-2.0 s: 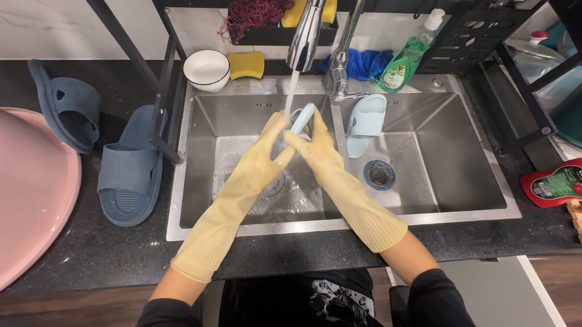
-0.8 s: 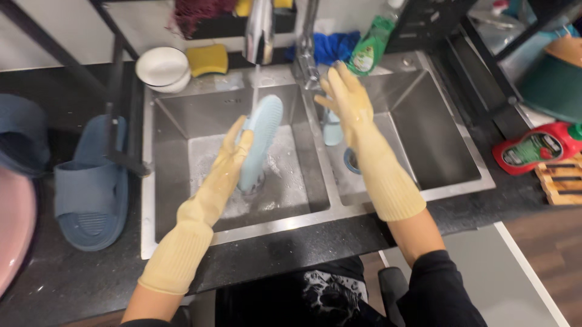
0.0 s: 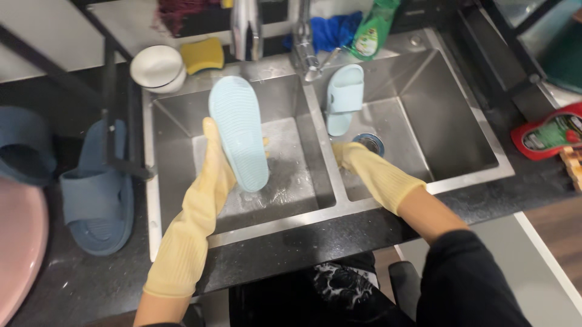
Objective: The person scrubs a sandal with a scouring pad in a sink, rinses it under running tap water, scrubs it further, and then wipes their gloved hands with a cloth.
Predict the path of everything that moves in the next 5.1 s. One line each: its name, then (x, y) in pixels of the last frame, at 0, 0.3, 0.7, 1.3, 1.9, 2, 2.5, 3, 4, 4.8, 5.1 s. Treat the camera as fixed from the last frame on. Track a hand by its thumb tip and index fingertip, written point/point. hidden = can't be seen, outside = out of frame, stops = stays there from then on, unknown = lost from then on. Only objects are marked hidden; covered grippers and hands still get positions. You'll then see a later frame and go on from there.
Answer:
light blue sandal: (239, 132) (226, 142) (202, 149) (190, 143) (209, 155) (206, 150) (215, 158) (228, 157) (231, 150) stops
gray scouring pad: hidden (329, 112) (177, 65) (148, 68) (217, 103) (213, 148) (225, 108) (238, 119) (227, 167) (231, 168) (236, 159)
left hand: (206, 119)/(252, 121) (177, 121)/(223, 118) (151, 128)/(196, 122) (145, 132)/(192, 124) (168, 136)/(220, 128) (164, 134)/(217, 127) (176, 140)/(228, 133) (195, 138)/(239, 143) (200, 134)/(241, 140) (204, 136)/(246, 146) (208, 141)/(240, 146)
right hand: (330, 153)/(334, 147) (324, 125)/(328, 103) (194, 81)/(185, 57) (152, 74)/(156, 56) (218, 130)/(220, 93) (219, 146)/(210, 118) (235, 141)/(226, 125) (244, 152)/(233, 136) (246, 170)/(228, 151) (244, 164)/(232, 147) (241, 171)/(230, 153)

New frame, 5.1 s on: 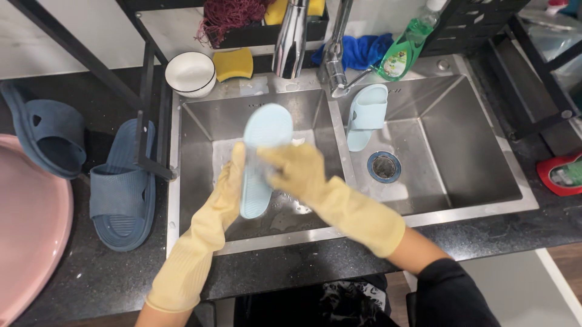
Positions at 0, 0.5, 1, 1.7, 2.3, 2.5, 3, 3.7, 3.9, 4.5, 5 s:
gray scouring pad: (262, 165) (265, 158) (278, 143) (290, 118) (282, 122) (283, 117) (266, 143) (257, 170) (287, 114) (260, 171) (267, 158)
left hand: (239, 146)/(266, 152) (247, 152)/(260, 148) (260, 159)/(261, 150) (263, 168)/(262, 151) (257, 166)/(256, 151) (253, 172)/(256, 151) (250, 164)/(254, 150) (241, 151)/(248, 145) (242, 164)/(243, 145) (241, 153)/(246, 152) (242, 156)/(244, 147)
right hand: (266, 177)/(257, 159) (277, 154)/(271, 137) (284, 139)/(284, 121) (286, 141)/(286, 123) (279, 140)/(280, 122) (279, 143)/(280, 124) (272, 150)/(266, 133) (267, 168)/(260, 147) (282, 139)/(285, 121) (267, 159)/(264, 140) (273, 159)/(270, 142)

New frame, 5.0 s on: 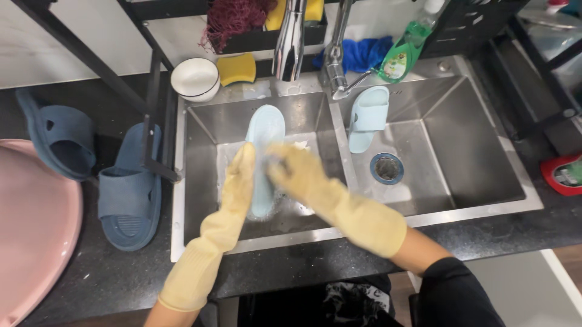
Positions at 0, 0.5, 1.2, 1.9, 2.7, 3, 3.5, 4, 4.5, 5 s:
light blue sandal: (264, 156) (266, 162) (257, 155) (253, 156) (245, 149) (249, 147) (249, 154) (255, 157) (262, 162) (267, 161)
gray scouring pad: (268, 159) (274, 137) (251, 173) (257, 148) (254, 145) (255, 172) (251, 157) (263, 147) (255, 151) (260, 170)
left hand: (244, 157)/(246, 149) (247, 159)/(247, 141) (228, 139)/(254, 144) (225, 139)/(258, 145) (214, 135)/(251, 143) (216, 137)/(247, 141) (218, 142)/(244, 141) (233, 145)/(246, 141) (243, 150)/(257, 149) (248, 151)/(258, 147)
right hand: (274, 160)/(271, 144) (275, 152)/(271, 135) (260, 182)/(252, 168) (262, 160)/(256, 145) (260, 165)/(254, 150) (260, 175)/(253, 159) (256, 171)/(247, 156) (262, 171)/(257, 154) (258, 168)/(250, 151) (264, 169)/(259, 154)

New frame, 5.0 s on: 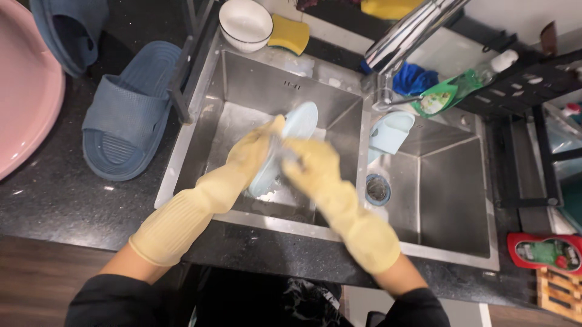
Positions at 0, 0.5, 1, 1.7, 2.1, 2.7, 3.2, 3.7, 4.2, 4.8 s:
light blue sandal: (286, 144) (287, 141) (280, 148) (279, 153) (280, 154) (298, 147) (290, 146) (302, 155) (283, 139) (288, 148)
gray scouring pad: (283, 152) (277, 154) (299, 143) (308, 114) (299, 147) (317, 126) (310, 130) (306, 136) (285, 157) (298, 131)
left hand: (273, 126)/(279, 126) (277, 123)/(285, 127) (280, 148)/(275, 126) (276, 132)/(282, 132) (273, 130)/(279, 136) (289, 132)/(292, 120) (300, 144)/(297, 128) (297, 138)/(293, 108) (272, 129)/(283, 102) (274, 134)/(279, 100)
right hand: (288, 152)/(288, 135) (290, 154)/(292, 132) (301, 141)/(305, 122) (301, 145)/(301, 124) (305, 145)/(309, 125) (320, 129)/(319, 118) (310, 136)/(311, 123) (297, 140)/(304, 131) (283, 161)/(288, 146) (288, 147)/(296, 135)

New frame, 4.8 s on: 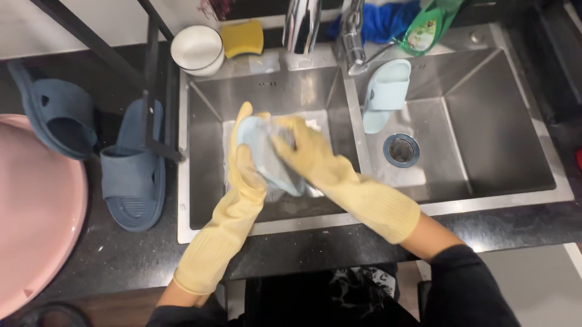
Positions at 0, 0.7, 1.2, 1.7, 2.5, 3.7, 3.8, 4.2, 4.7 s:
light blue sandal: (265, 156) (264, 156) (271, 158) (275, 160) (262, 155) (238, 138) (233, 141) (269, 129) (270, 135)
gray scouring pad: (276, 134) (272, 148) (275, 137) (278, 125) (276, 139) (270, 147) (273, 144) (298, 150) (308, 124)
left hand: (241, 150)/(245, 114) (249, 149)/(249, 116) (261, 155)/(255, 116) (260, 149)/(263, 118) (239, 154)/(240, 114) (212, 142)/(210, 101) (207, 145)/(200, 104) (229, 157)/(201, 119) (248, 165)/(228, 120)
right hand: (271, 153)/(276, 139) (272, 160)/(271, 143) (272, 152)/(269, 135) (272, 146)/(272, 127) (270, 157)/(272, 143) (267, 153)/(271, 134) (270, 152)/(274, 137) (291, 148)/(286, 136) (315, 109)/(300, 120)

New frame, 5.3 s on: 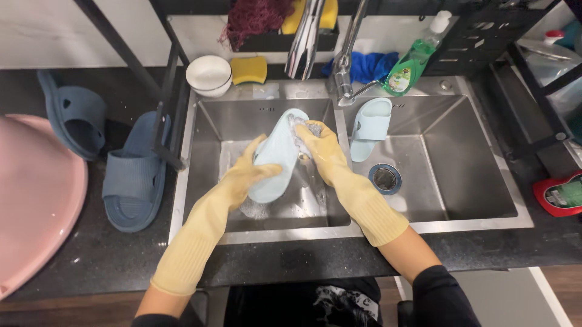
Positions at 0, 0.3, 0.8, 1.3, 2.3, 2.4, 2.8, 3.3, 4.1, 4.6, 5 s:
light blue sandal: (277, 156) (271, 164) (278, 168) (278, 167) (278, 158) (272, 161) (278, 157) (270, 160) (270, 157) (274, 157) (278, 160)
gray scouring pad: (303, 129) (276, 151) (296, 139) (289, 142) (262, 173) (273, 145) (260, 178) (270, 170) (260, 182) (269, 162) (267, 168)
left hand: (279, 172)/(264, 139) (275, 173)/(265, 140) (279, 182)/(272, 143) (281, 178)/(272, 143) (256, 148)/(263, 145) (254, 148)/(261, 146) (260, 149)/(268, 147) (255, 149)/(264, 146) (250, 149)/(259, 143) (253, 148)/(262, 144) (261, 151)/(270, 147)
right hand: (296, 128)/(296, 130) (281, 154)/(279, 140) (286, 154)/(286, 142) (284, 158)/(281, 146) (270, 178)/(266, 163) (271, 165)/(269, 154) (272, 179)/(271, 171) (283, 154)/(283, 146) (271, 176)/(270, 166) (273, 162)/(273, 155) (274, 175)/(273, 162)

